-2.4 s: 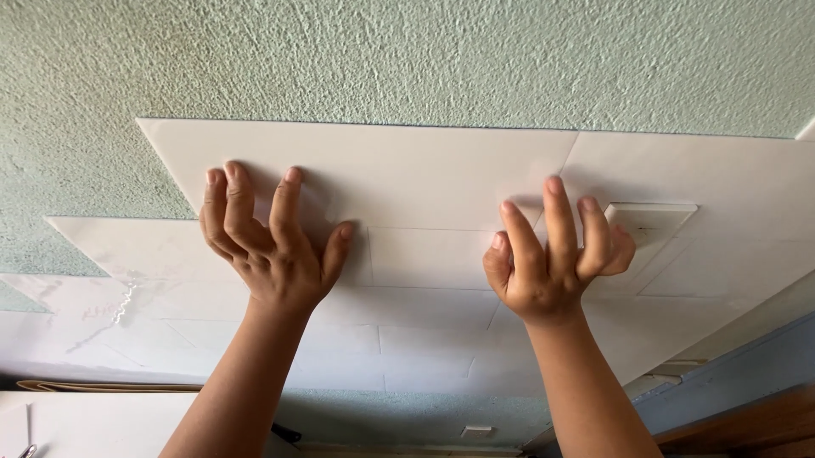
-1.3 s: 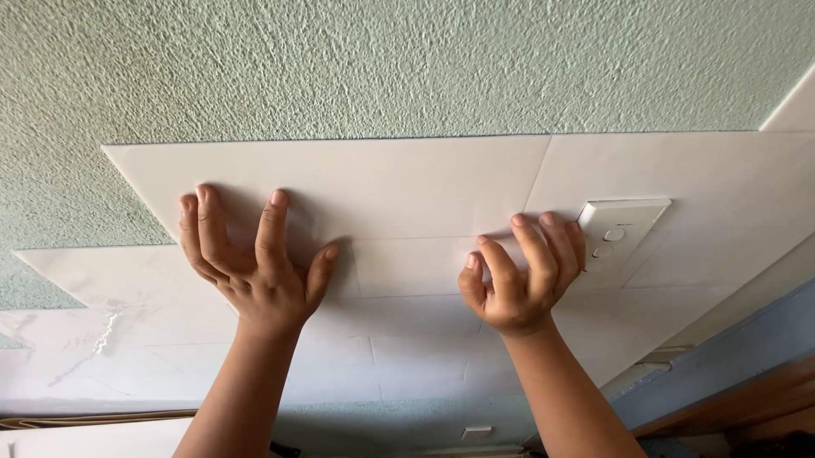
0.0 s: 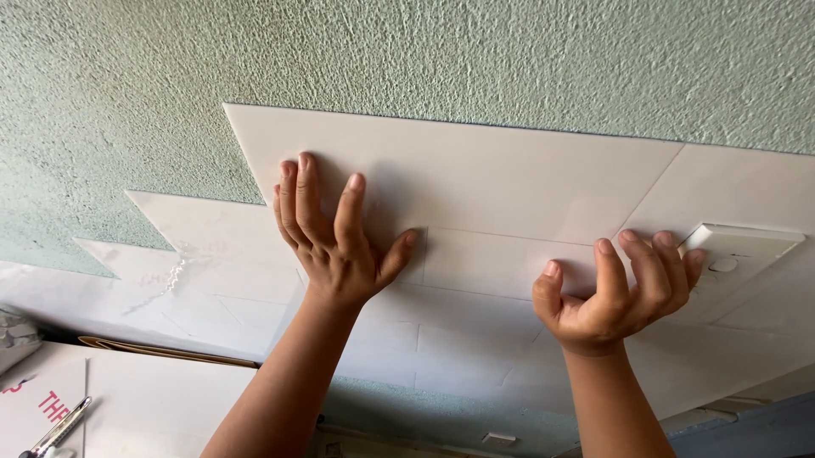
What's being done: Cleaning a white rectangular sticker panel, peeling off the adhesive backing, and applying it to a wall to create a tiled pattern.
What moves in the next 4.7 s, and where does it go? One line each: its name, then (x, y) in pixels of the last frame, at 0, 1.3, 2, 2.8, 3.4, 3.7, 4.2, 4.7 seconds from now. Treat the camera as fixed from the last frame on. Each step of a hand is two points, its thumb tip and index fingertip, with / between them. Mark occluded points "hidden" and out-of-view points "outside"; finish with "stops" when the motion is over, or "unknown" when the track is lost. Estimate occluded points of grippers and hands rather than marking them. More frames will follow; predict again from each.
white rectangular sticker panel: (436, 177) (224, 64) outside outside (25, 242) (33, 249) stops
left hand: (417, 234)/(355, 180) (212, 140)/(99, 62) outside outside (52, 255)/outside (75, 263)/outside (91, 265)/(7, 248) (93, 263)/(5, 247)
right hand: (560, 270)/(603, 248) (333, 215)/(378, 127) (129, 216)/(89, 147) (157, 311)/(105, 290) (146, 306)/(115, 291) (148, 303)/(119, 287) (156, 302)/(122, 282) (158, 300)/(122, 280)

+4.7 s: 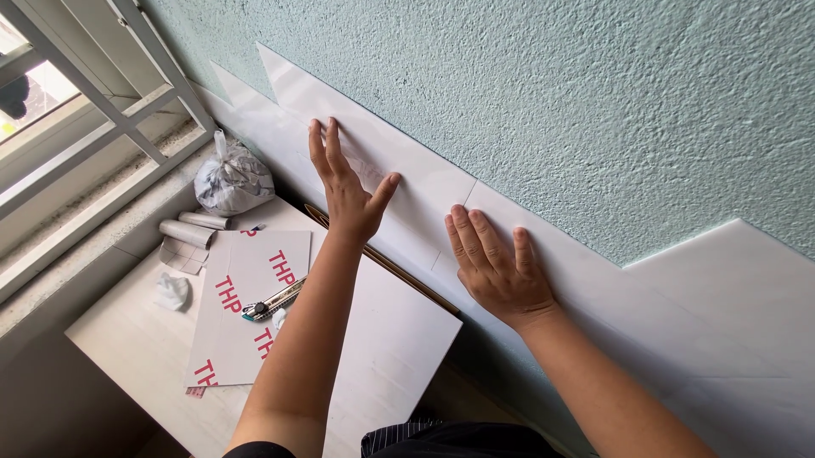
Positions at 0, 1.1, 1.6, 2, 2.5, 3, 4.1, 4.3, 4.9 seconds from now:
left hand: (404, 174)/(331, 119) (422, 195)/(329, 120) stops
right hand: (468, 254)/(447, 218) (464, 262)/(448, 239) (462, 254)/(448, 232) (460, 260)/(439, 232) (464, 257)/(440, 228) stops

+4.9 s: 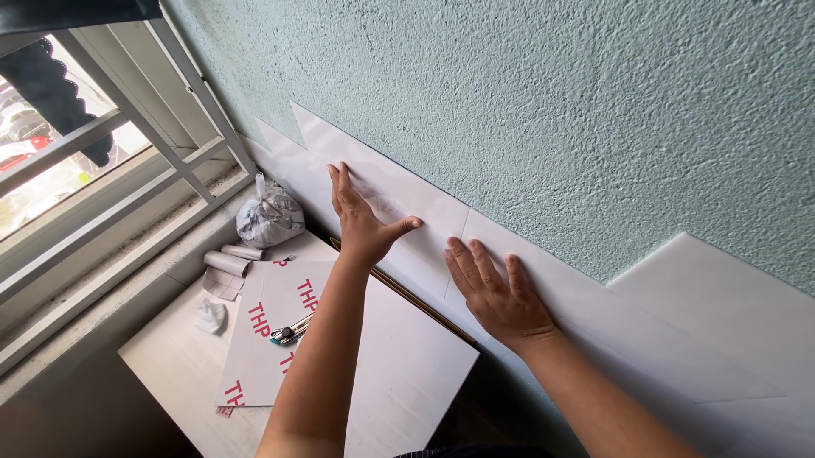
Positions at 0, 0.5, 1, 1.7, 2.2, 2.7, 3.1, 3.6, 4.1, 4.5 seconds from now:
white rectangular sticker panel: (372, 178) (366, 158) (374, 77) (445, 116) (471, 154) (467, 169) (469, 167) (465, 172) (472, 176) (471, 175)
left hand: (426, 222)/(338, 163) (420, 203)/(329, 147) (428, 165)/(340, 116) (508, 198)/(430, 129) (532, 225)/(455, 153) (536, 233)/(459, 164) (538, 234)/(461, 165) (518, 232)/(463, 174) (528, 237)/(457, 168) (529, 237)/(457, 161)
right hand: (471, 281)/(444, 251) (465, 289)/(438, 265) (493, 311)/(479, 285) (624, 330)/(630, 292) (627, 317)/(632, 283) (624, 314)/(629, 281) (617, 314)/(630, 281) (614, 327)/(634, 283) (592, 302)/(612, 258) (590, 294)/(612, 255)

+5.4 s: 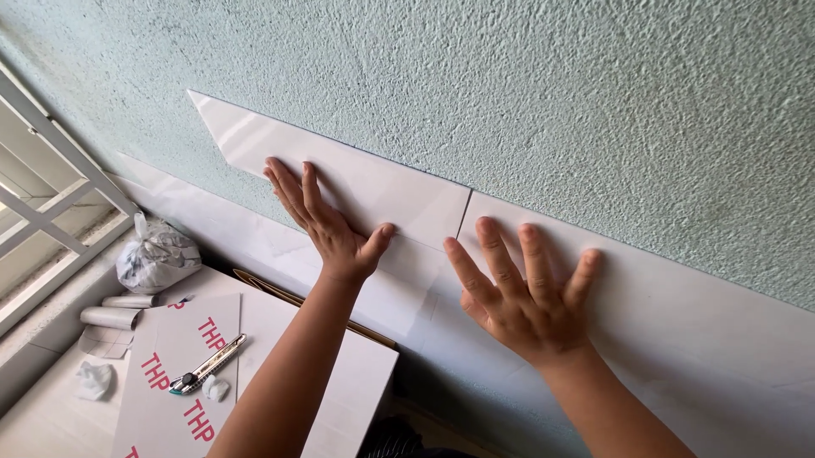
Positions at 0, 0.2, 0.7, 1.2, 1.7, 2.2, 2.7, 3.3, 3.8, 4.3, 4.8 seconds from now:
left hand: (393, 228)/(304, 166) (392, 230)/(304, 166) (389, 226)/(304, 165) (391, 226)/(307, 166) (390, 225)/(308, 165) (390, 225)/(308, 165) (391, 226)/(306, 166) (316, 207)/(295, 175) (334, 207)/(302, 176) (353, 213)/(332, 187) (395, 219)/(323, 176)
right hand: (461, 278)/(448, 244) (454, 275)/(445, 241) (455, 276)/(447, 239) (469, 267)/(467, 260) (464, 273)/(458, 250) (462, 272)/(455, 240) stops

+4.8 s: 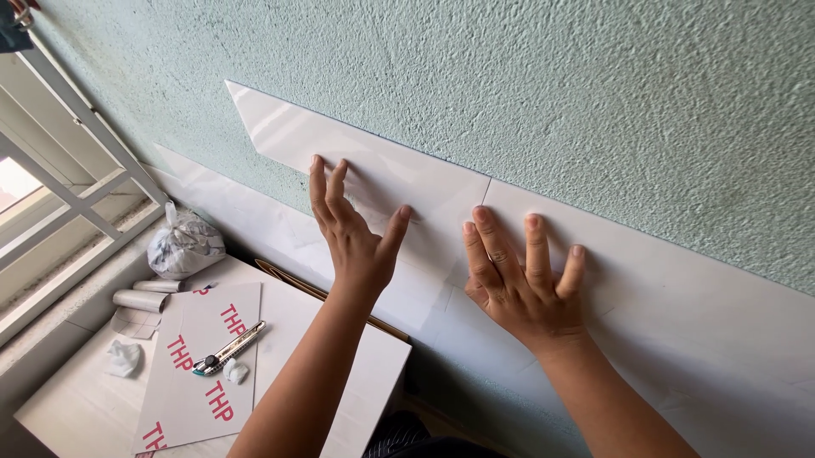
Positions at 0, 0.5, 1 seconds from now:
white rectangular sticker panel: (353, 163) (336, 93) (526, 67)
left hand: (410, 207)/(344, 164) (385, 140)/(306, 91) (540, 179)/(501, 81)
right hand: (475, 260)/(468, 223) (469, 268)/(463, 238) (696, 280)/(801, 220)

